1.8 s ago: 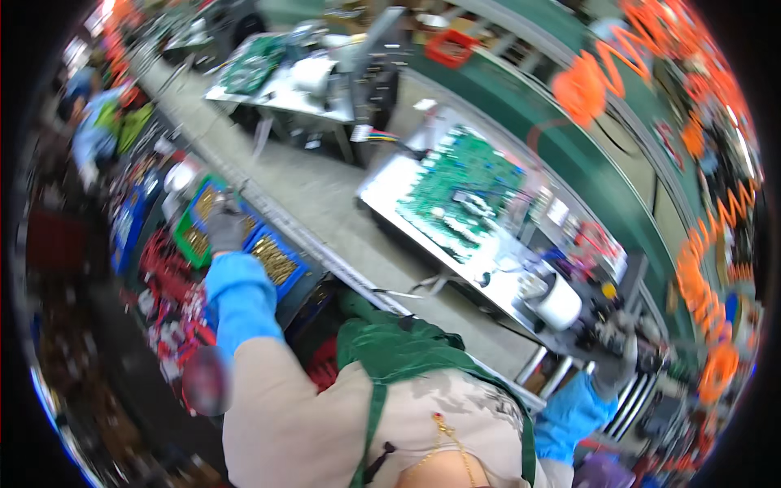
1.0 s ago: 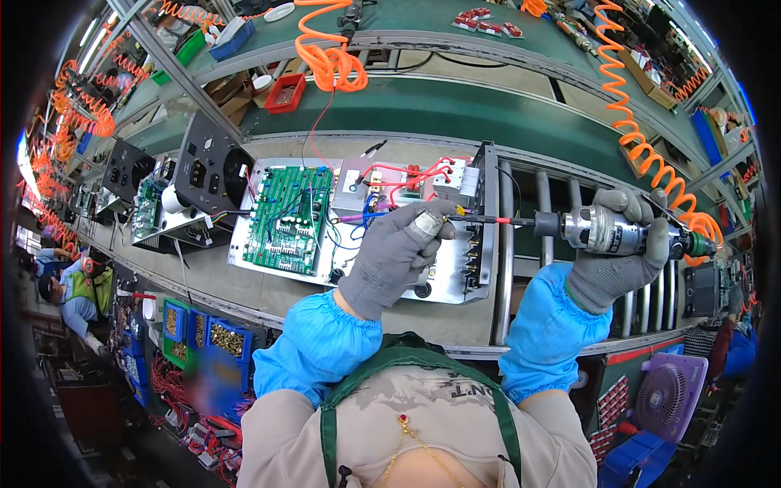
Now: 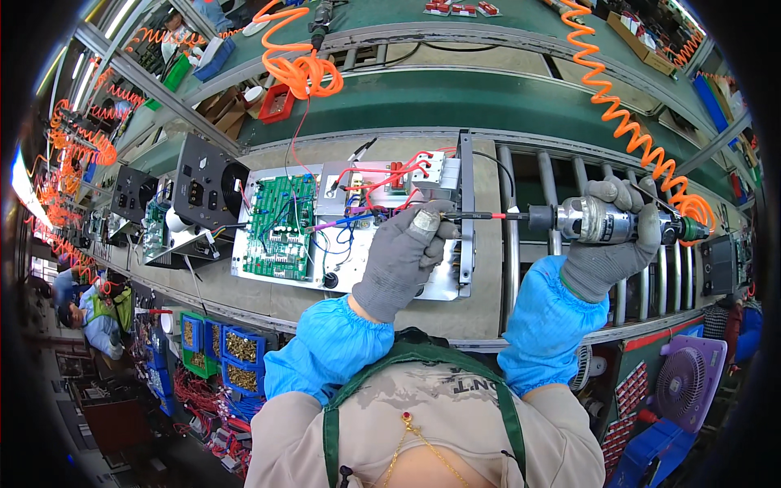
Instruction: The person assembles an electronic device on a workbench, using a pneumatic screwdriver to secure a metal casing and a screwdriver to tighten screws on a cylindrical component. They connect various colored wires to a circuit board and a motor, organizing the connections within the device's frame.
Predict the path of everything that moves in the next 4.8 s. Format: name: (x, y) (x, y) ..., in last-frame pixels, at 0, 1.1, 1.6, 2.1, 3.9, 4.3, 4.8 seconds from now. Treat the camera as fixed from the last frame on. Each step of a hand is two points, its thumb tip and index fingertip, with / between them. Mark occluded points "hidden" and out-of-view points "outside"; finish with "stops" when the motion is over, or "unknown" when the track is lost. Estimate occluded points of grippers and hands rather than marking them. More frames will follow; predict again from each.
pneumatic screwdriver: (600, 221) (603, 216) (573, 204) (583, 220) (599, 200) (618, 213) (622, 226)
small brass screw: hidden (489, 178) (478, 161) (493, 173) hidden hidden hidden
left hand: (430, 211)/(447, 205) (423, 199)/(415, 161) (440, 214)/(423, 164) (451, 217)/(441, 163) (425, 151)/(434, 135) (454, 163)/(459, 153) (480, 171)/(477, 156)
right hand: (649, 216)/(650, 183) (631, 208)/(631, 192) (593, 196)/(592, 188) (606, 213)/(605, 206) (625, 189)/(617, 176) (650, 210)/(642, 196) (649, 226)/(652, 195)

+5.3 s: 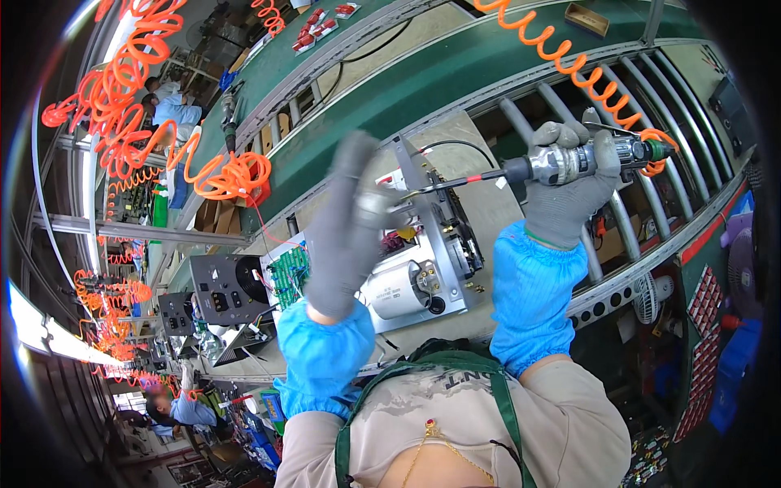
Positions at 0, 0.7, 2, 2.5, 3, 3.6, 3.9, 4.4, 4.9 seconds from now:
pneumatic screwdriver: (574, 161) (549, 168) (557, 170) (553, 168) (637, 253) (584, 320) (585, 338) hidden hidden
small brass screw: (409, 196) (437, 208) (441, 207) (439, 206) hidden hidden hidden hidden hidden
left hand: (368, 182)/(348, 139) (395, 230)/(390, 174) (414, 213)/(394, 171) (412, 213)/(393, 173) (405, 203)/(386, 164) (388, 213)/(383, 166) (346, 215)/(362, 182) (325, 347)/(330, 346) (342, 413)/(340, 412)
right hand: (608, 141)/(595, 115) (565, 144)/(559, 135) (570, 153)/(560, 132) (568, 149)/(558, 135) (633, 256)/(619, 240) (575, 330)/(583, 318) (554, 332)/(553, 333) (393, 340)/(396, 338) (340, 396)/(328, 396)

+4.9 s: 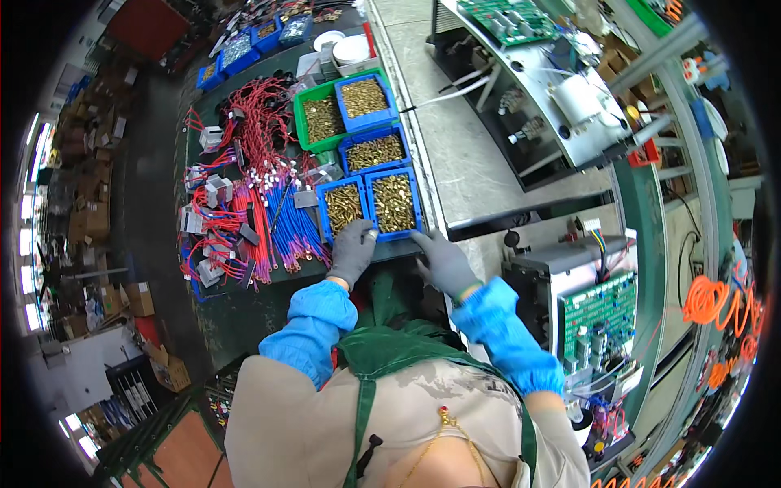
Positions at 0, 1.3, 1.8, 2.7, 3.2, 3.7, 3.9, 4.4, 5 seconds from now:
red wire with purple-sleeved terminals: hidden hidden hidden (566, 239) (588, 402) (621, 342) (627, 370) (603, 394) (587, 438)
blue wire with purple-sleeved terminals: hidden hidden hidden (518, 275) (556, 402) (576, 381) (604, 368) (586, 384) (564, 430)
left hand: (373, 232)/(370, 224) (281, 226)/(274, 221) (278, 222)/(273, 228) (507, 291)/(513, 271) (554, 405)/(566, 405) (581, 379)/(596, 378) (589, 369)/(606, 376) (581, 392)/(587, 384) (572, 439)/(564, 434)
right hand: (421, 258)/(416, 234) (390, 204)/(393, 197) (413, 198)/(407, 197) (518, 333)/(512, 322) (531, 438)/(537, 425) (575, 453)/(582, 447) (583, 417)/(591, 411) (590, 430)/(600, 417) (571, 447)/(574, 439)

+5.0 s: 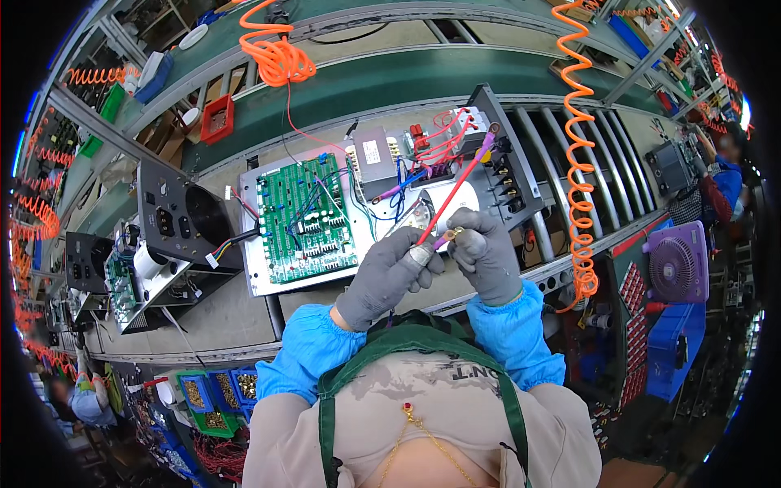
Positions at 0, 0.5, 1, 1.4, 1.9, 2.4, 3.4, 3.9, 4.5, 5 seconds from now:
red wire with purple-sleeved terminals: (444, 207) (447, 209) (439, 198) (345, 181) (492, 216) (495, 215) (487, 202) (490, 188) (490, 188) (484, 190)
blue wire with purple-sleeved terminals: (421, 256) (426, 262) (437, 259) (489, 267) (512, 270) (505, 266) (466, 253) (467, 255) (461, 265) (456, 263)
brass terminal bolt: (455, 232) (457, 239) (454, 228) (503, 218) (499, 223) (488, 223) hidden hidden hidden hidden
left hand: (428, 246)/(435, 247) (436, 247)/(443, 252) (432, 239)/(441, 237) (361, 202)/(363, 184) (469, 221)/(475, 209) (468, 214)/(476, 204) (470, 186)/(462, 167) (465, 178)/(457, 163) (468, 178)/(458, 164) (461, 179)/(456, 163)
right hand: (458, 230)/(448, 225) (467, 229)/(443, 235) (457, 230)/(437, 221) (505, 226)/(491, 210) (498, 234)/(500, 219) (491, 235)/(490, 217) (466, 210)/(469, 203) (470, 215)/(470, 198) (474, 201)/(465, 201) (466, 200)/(460, 200)

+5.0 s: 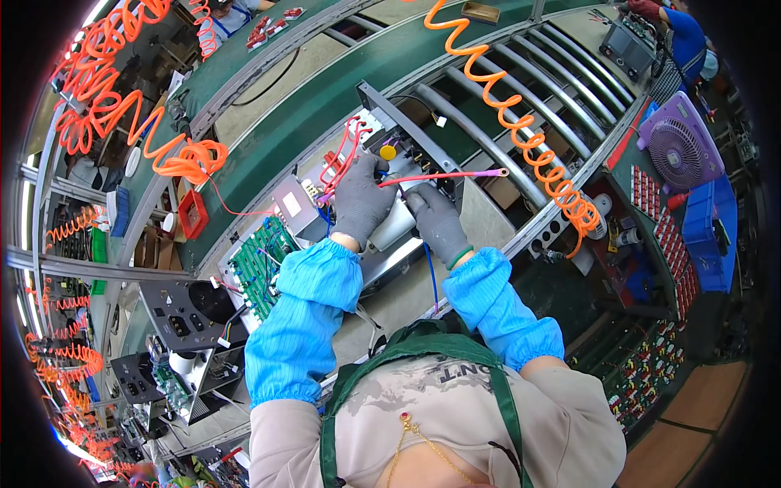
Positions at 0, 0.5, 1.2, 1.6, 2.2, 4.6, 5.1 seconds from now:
red wire with purple-sleeved terminals: (421, 178) (425, 177) (426, 177) (435, 175) (432, 175) (369, 285) (363, 294)
left hand: (393, 180)/(382, 167) (393, 182)/(384, 168) (397, 179)/(383, 169) (399, 178)/(387, 167) (402, 180)/(391, 169) (376, 268)/(360, 245) (370, 277)/(358, 256)
right hand: (411, 195)/(408, 196) (412, 195)/(409, 197) (413, 192)/(409, 199) (417, 184)/(414, 194) (419, 189)/(418, 196) (377, 223)/(362, 217) (372, 244)/(354, 238)

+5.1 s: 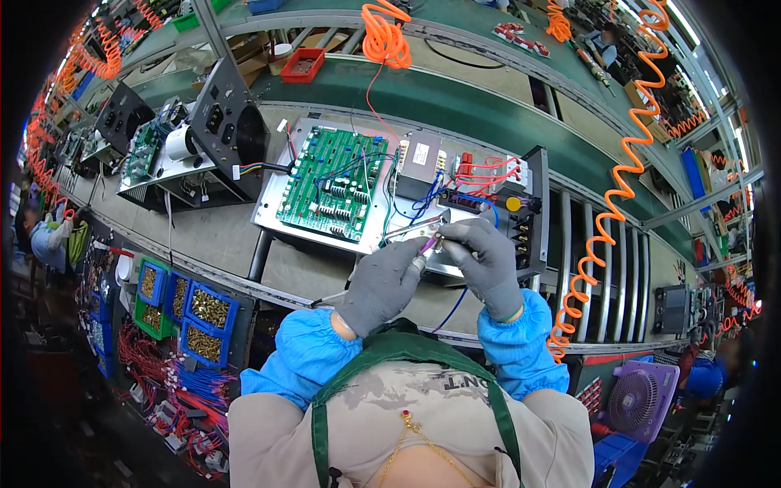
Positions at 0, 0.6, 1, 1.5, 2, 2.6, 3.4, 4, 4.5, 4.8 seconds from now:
red wire with purple-sleeved terminals: (397, 266) (401, 267) (400, 270) (408, 277) (405, 258) (402, 237) (354, 246) (345, 229) (411, 259) (413, 260)
brass terminal bolt: (441, 237) (445, 234) (448, 237) (432, 251) (428, 238) (423, 224) hidden hidden hidden hidden
left hand: (417, 261)/(424, 239) (422, 259)/(429, 238) (425, 264)/(433, 239) (425, 267)/(432, 239) (414, 244)/(425, 227) (416, 231)/(420, 218) (417, 216)/(429, 199) (421, 205)/(430, 190) (431, 240)/(425, 232) (430, 247)/(431, 231)
right hand: (451, 244)/(446, 228) (454, 246)/(451, 232) (456, 245)/(453, 221) (443, 252)/(444, 246) (443, 237)/(451, 209) (460, 197)/(448, 185) (444, 205)/(438, 200) (446, 199)/(435, 194) (455, 212)/(433, 216) (457, 211)/(437, 217)

